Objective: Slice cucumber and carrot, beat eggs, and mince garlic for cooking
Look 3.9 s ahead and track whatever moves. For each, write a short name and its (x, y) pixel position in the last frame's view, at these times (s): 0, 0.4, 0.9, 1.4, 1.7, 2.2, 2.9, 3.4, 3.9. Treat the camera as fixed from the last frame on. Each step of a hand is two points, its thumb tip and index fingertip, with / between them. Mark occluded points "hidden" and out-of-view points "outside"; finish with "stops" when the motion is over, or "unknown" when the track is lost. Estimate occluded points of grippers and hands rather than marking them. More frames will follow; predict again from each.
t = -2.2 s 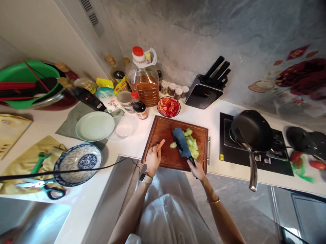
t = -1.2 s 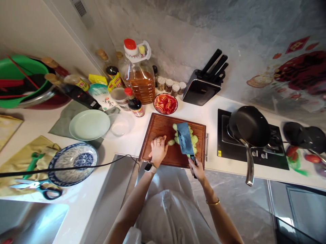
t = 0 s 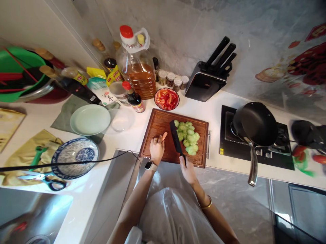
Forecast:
black cleaver knife: (176, 139) (172, 141) (172, 143) (170, 139) (171, 140) (170, 142) (170, 138) (170, 143) (167, 134)
right hand: (182, 156)/(179, 157) (177, 158)/(177, 157) (177, 159)/(178, 158) (174, 154)/(176, 154) (176, 156)/(178, 157) (176, 158)/(178, 158) (175, 155)/(177, 154) (175, 158)/(177, 159) (172, 150)/(174, 151)

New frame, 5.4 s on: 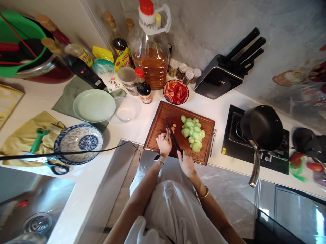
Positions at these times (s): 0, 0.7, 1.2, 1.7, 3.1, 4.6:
left hand: (169, 135)/(168, 128) (169, 138)/(168, 132) (169, 139)/(170, 132) (169, 139)/(170, 132) (169, 139)/(170, 132) (169, 141)/(169, 135)

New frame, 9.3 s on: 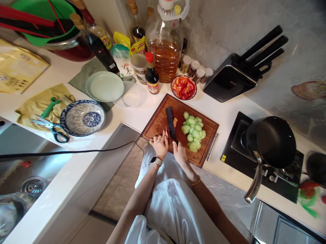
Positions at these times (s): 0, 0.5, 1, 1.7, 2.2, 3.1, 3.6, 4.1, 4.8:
black cleaver knife: (171, 125) (167, 131) (166, 130) (167, 132) (167, 132) (167, 131) (167, 131) (164, 127) (166, 131)
right hand: (174, 142)/(174, 144) (172, 149)/(174, 148) (170, 146)/(173, 147) (175, 152)/(176, 151) (172, 148)/(174, 150) (176, 149)/(178, 149) (175, 149)/(177, 150) (172, 143)/(175, 144) (173, 148)/(176, 148)

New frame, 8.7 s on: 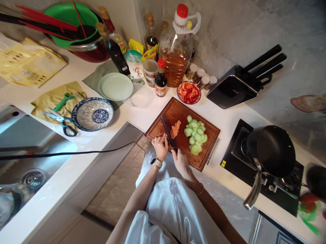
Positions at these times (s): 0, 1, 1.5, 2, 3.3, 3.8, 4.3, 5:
black cleaver knife: (168, 133) (167, 131) (171, 130) hidden (180, 128) (177, 140) (178, 142) (177, 146)
orange carrot stick: (166, 138) (165, 138) (167, 136) (170, 135) (173, 132) (174, 129) (177, 127) (174, 130)
left hand: (166, 138)/(168, 133) (164, 139)/(167, 133) (167, 137)/(168, 134) (169, 133)/(171, 131) (165, 129)/(164, 122) (177, 138)/(172, 119) (180, 133)/(179, 116) (166, 116)/(170, 114)

